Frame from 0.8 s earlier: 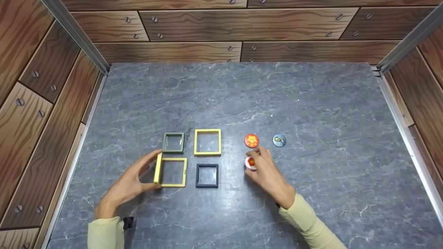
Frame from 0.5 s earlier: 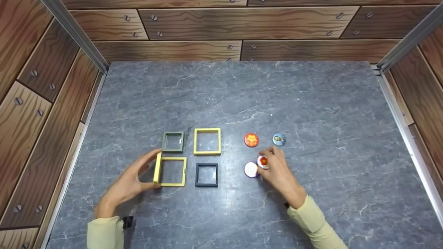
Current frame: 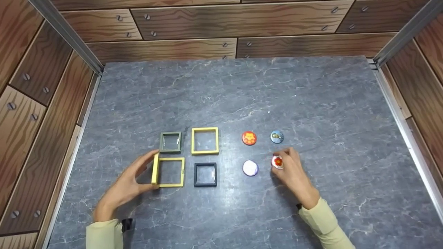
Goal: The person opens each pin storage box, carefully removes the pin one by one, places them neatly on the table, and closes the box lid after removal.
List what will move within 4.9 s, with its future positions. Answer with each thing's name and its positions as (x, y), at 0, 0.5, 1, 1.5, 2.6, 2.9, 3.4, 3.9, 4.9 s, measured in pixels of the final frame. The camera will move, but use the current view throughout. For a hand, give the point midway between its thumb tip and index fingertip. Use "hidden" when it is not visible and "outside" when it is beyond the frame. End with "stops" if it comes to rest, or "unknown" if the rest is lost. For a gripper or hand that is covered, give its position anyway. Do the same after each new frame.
right hand: (279, 164) (282, 165) (281, 165) (281, 161) (206, 163) (184, 163) (169, 163) (169, 164) (178, 162)

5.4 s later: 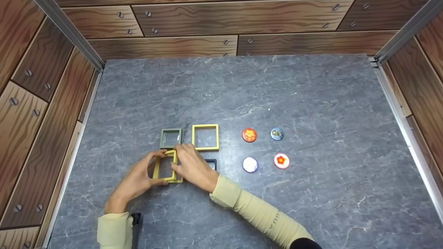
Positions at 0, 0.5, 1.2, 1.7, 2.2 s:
right hand: (181, 158) (186, 160) (188, 162) stops

